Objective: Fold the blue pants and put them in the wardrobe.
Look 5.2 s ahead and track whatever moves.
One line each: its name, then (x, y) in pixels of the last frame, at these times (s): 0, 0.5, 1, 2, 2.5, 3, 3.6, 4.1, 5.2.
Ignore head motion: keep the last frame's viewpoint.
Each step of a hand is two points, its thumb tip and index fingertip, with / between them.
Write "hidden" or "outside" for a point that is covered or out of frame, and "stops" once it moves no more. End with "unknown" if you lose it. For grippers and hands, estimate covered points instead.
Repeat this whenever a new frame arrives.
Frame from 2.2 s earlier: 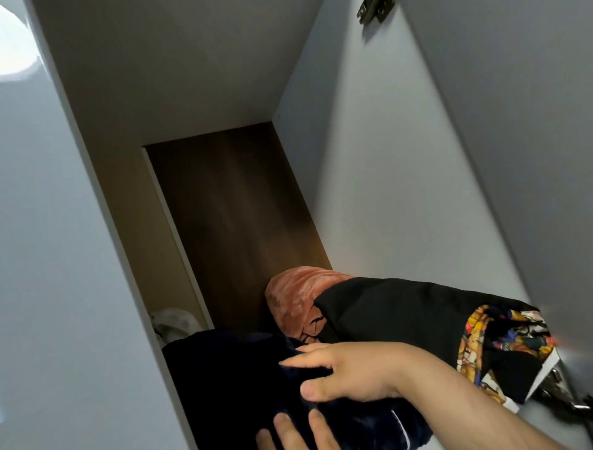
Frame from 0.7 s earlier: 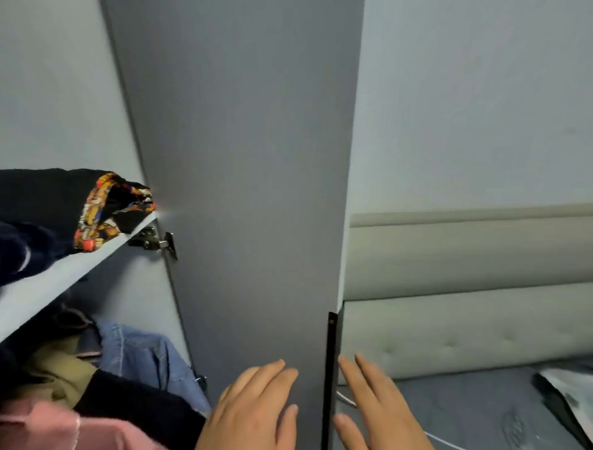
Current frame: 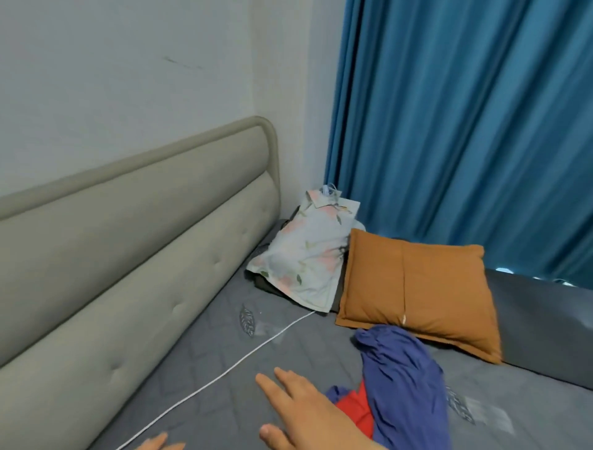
blue pants: (406, 390) (406, 390) (406, 390) (406, 390) (407, 437) (430, 428) (467, 401) outside outside
right hand: (258, 423)/(251, 367) outside/(410, 422) outside outside outside outside outside outside outside

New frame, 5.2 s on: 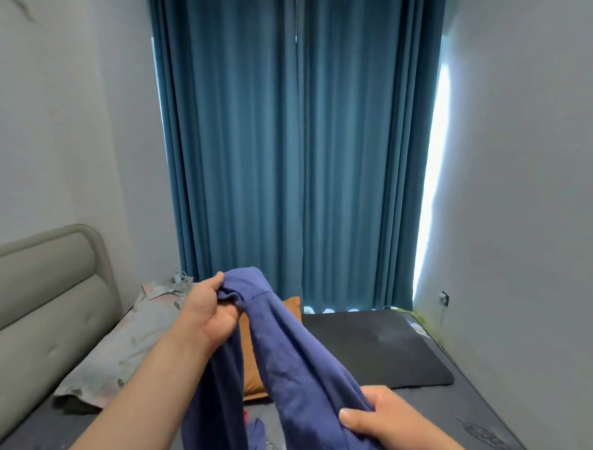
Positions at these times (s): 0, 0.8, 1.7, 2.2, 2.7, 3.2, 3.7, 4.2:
blue pants: (283, 357) (274, 340) (288, 285) (278, 291) (275, 291) (261, 337) (258, 369) (238, 351)
left hand: (224, 272)/(243, 274) (236, 317)/(237, 307) (168, 185)/(169, 170) (219, 175)/(223, 159) (241, 335)/(258, 321) (198, 267)/(213, 263) (184, 275)/(208, 277) (186, 313)/(214, 313)
right hand: (334, 408)/(337, 417) (274, 310)/(273, 287) (347, 228)/(348, 242) (260, 206)/(247, 211) (247, 181)/(242, 179) (243, 393)/(245, 374) (242, 384)/(239, 380) (241, 317)/(226, 311)

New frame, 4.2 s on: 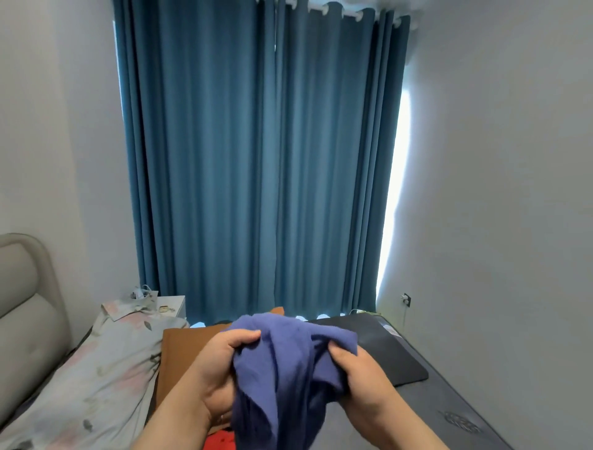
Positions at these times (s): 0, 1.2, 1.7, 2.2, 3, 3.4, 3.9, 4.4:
blue pants: (285, 376) (246, 355) (256, 348) (267, 339) (229, 324) (287, 362) (380, 395) outside
left hand: (266, 344)/(286, 340) (235, 287)/(255, 290) (177, 312)/(187, 301) (183, 277)/(194, 258) (223, 225)/(229, 205) (251, 383)/(262, 345) (322, 365)/(331, 357) outside

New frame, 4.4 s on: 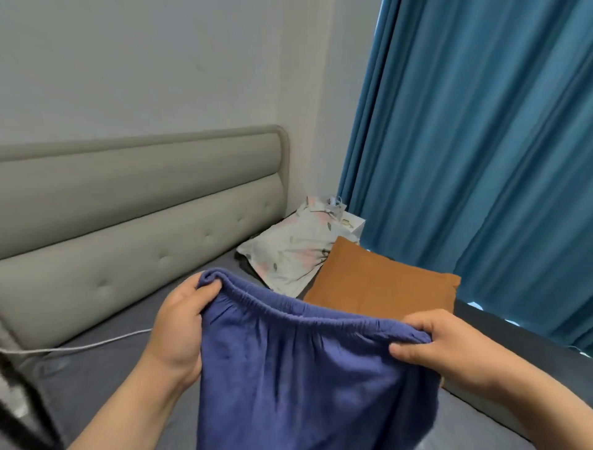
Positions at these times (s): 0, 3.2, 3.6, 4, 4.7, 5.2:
blue pants: (310, 380) outside outside outside outside outside
left hand: (221, 282)/(236, 280) outside outside outside outside outside
right hand: (390, 352)/(395, 355) (405, 415)/(400, 404) outside outside outside outside

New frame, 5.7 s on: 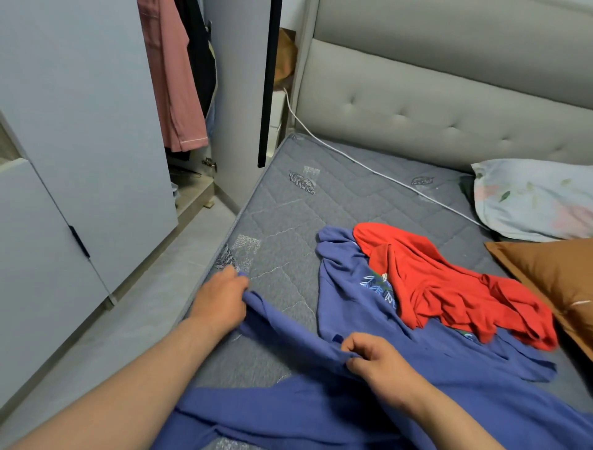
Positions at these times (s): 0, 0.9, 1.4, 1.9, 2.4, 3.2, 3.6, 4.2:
blue pants: (371, 399) (401, 436) outside outside (375, 441) (363, 406) (278, 362) (230, 347)
left hand: (235, 294)/(240, 292) (186, 396)/(191, 392) (148, 337)/(176, 345) (73, 340)/(75, 360) (266, 351)/(273, 367) (260, 364)/(269, 341) (197, 352)/(182, 305) (225, 326)/(262, 343)
right hand: (353, 368)/(347, 367) (336, 437)/(327, 421) (176, 326)/(134, 350) (60, 397)/(66, 374) (464, 410)/(453, 390) (459, 408)/(453, 379) (365, 392)/(367, 389) (265, 354)/(263, 329)

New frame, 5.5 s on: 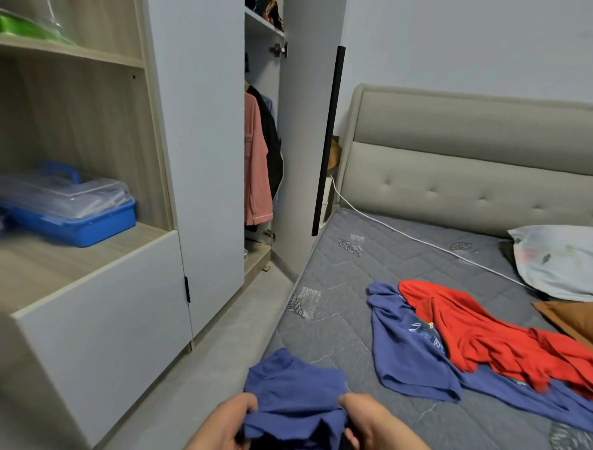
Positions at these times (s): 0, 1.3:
blue pants: (295, 401) (297, 373)
left hand: (261, 412)/(258, 414) (303, 408)/(297, 354)
right hand: (340, 419)/(340, 425) (317, 371)/(328, 350)

